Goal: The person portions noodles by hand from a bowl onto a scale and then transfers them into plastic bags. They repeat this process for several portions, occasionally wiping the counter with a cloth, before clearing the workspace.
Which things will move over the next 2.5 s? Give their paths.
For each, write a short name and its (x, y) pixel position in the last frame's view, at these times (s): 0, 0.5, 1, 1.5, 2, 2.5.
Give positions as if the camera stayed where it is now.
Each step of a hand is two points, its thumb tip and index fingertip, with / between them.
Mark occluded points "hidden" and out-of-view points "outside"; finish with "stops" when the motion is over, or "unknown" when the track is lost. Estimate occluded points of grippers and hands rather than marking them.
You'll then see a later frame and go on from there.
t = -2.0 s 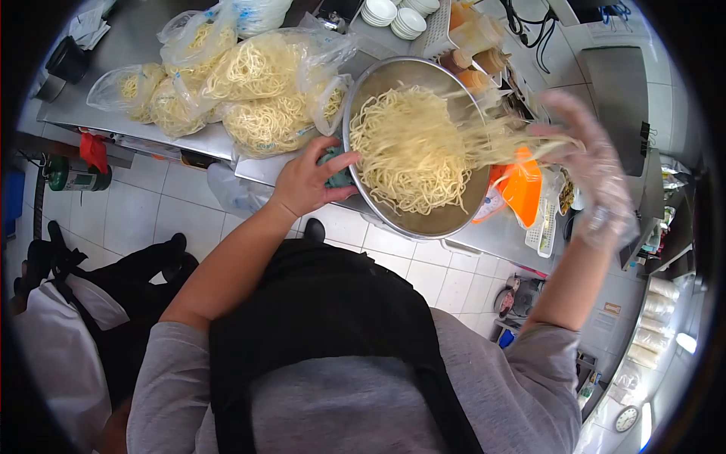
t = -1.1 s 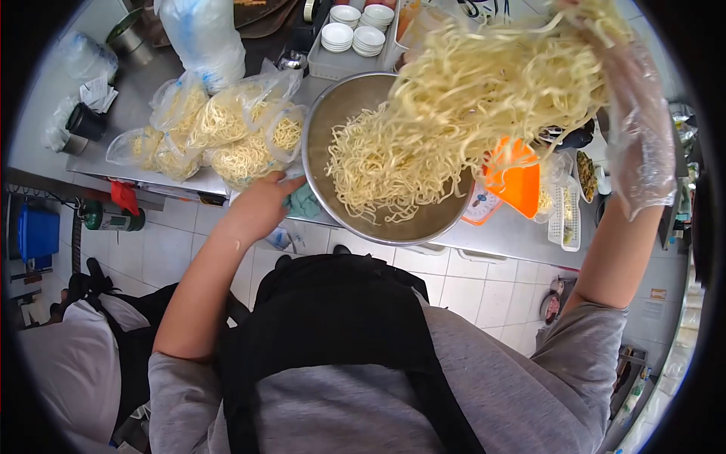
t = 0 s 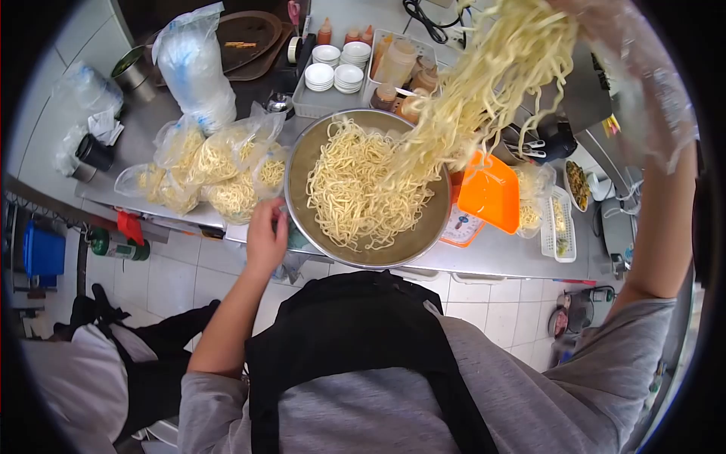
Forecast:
left hand: (287, 217)/(281, 203) (296, 235)/(292, 210) (305, 217)/(288, 184) (348, 203)/(308, 155) (398, 177)/(395, 172) (431, 206)/(433, 179)

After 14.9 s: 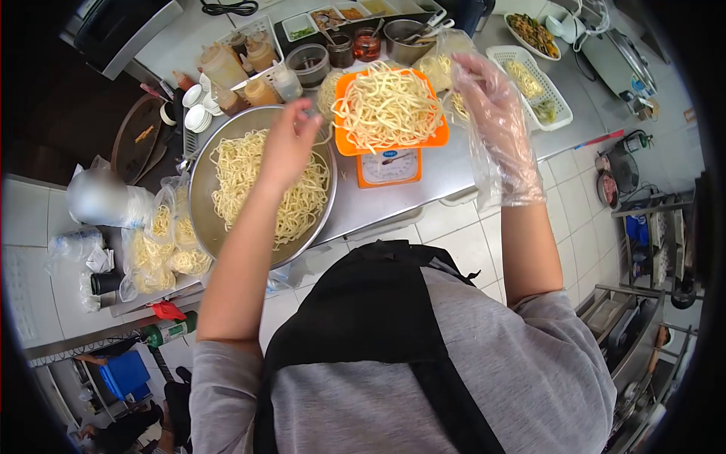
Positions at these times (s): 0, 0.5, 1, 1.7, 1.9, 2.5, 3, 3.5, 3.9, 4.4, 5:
portion of yellow noodles: (388, 108) (388, 108) (388, 108) (388, 108) (388, 108) (388, 108) (366, 103) (401, 92) (393, 60) (286, 105) (224, 123)
clear plastic bag: hidden (78, 183) (204, 219) (214, 241) (240, 211) (256, 195) (317, 55) (380, 43) (383, 26) (267, 88) (218, 121)
left hand: (316, 118)/(310, 105) (75, 173)/(69, 168) (249, 270)/(249, 260) (205, 232)/(207, 228) (243, 242)/(222, 238) (234, 212)/(242, 205) (295, 76)/(295, 57) (359, 79)/(392, 60) (377, 69)/(387, 11) (258, 108)/(231, 53) (204, 138)/(193, 95)
right hand: (459, 75)/(454, 59) (398, 102)/(389, 86) (221, 224)/(219, 206) (266, 267)/(246, 253) (248, 230)/(253, 210) (304, 199)/(303, 179) (370, 132)/(360, 90) (403, 74)/(391, 54) (407, 36)/(387, 28) (259, 97)/(255, 82) (225, 144)/(232, 83)

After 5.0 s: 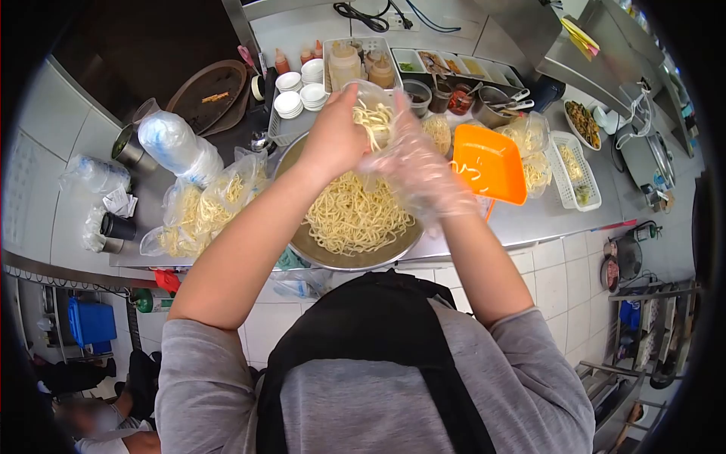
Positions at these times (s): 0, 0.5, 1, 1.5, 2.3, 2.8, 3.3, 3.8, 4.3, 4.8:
portion of yellow noodles: (372, 123) (350, 169) (321, 167) (345, 160) (313, 105) (409, 138) (581, 241) (564, 243) (604, 183) hidden
clear plastic bag: (370, 118) (350, 164) (325, 165) (344, 158) (313, 102) (409, 124) (562, 241) (561, 240) (604, 182) (594, 183)
left hand: (350, 126)/(350, 83) (340, 150)/(348, 110) (317, 136)/(332, 92) (321, 123)/(339, 80) (277, 39)/(301, 4) (380, 98)/(392, 36) (573, 244)/(598, 205) (560, 215)/(580, 196) (407, 233)/(409, 206) (323, 261)/(315, 240)
right hand: (371, 142)/(395, 92) (368, 99)/(364, 65) (293, 64)/(296, 65) (316, 77)/(339, 21) outside (439, 89)/(428, 48) (559, 247)/(602, 198) (592, 224)/(586, 223) (615, 176)/(615, 178) (402, 213)/(402, 175)

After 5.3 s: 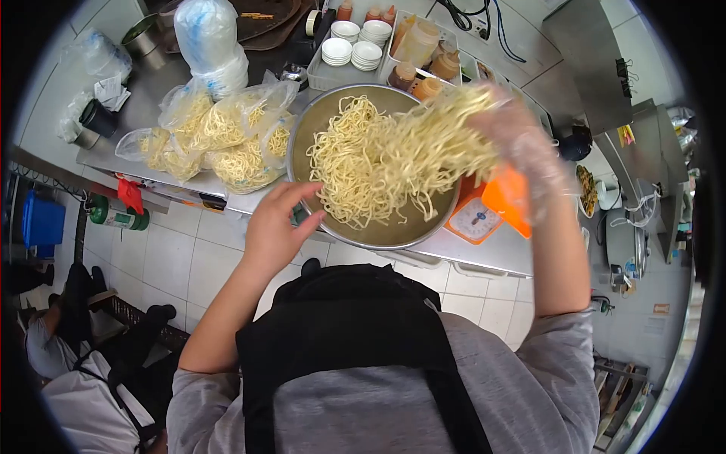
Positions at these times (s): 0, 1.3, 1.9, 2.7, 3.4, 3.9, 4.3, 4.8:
handful of yellow noodles: (437, 142) (492, 79) (537, 52) (419, 136) (530, 123) (623, 161) (547, 180) (513, 195)
left hand: (319, 217)/(321, 185) (308, 200)/(308, 162) (378, 165)/(360, 109) (407, 120)/(405, 100) (471, 178)/(465, 138) (439, 170)/(429, 176) (373, 187)/(375, 177) (444, 202)/(457, 170)
right hand: (481, 123)/(476, 93) (538, 30)/(528, 23) (617, 27)/(610, 19) (410, 116)/(413, 88) (581, 83)/(554, 69) (672, 161)/(659, 140) (576, 158)/(566, 150) (522, 188)/(522, 173)

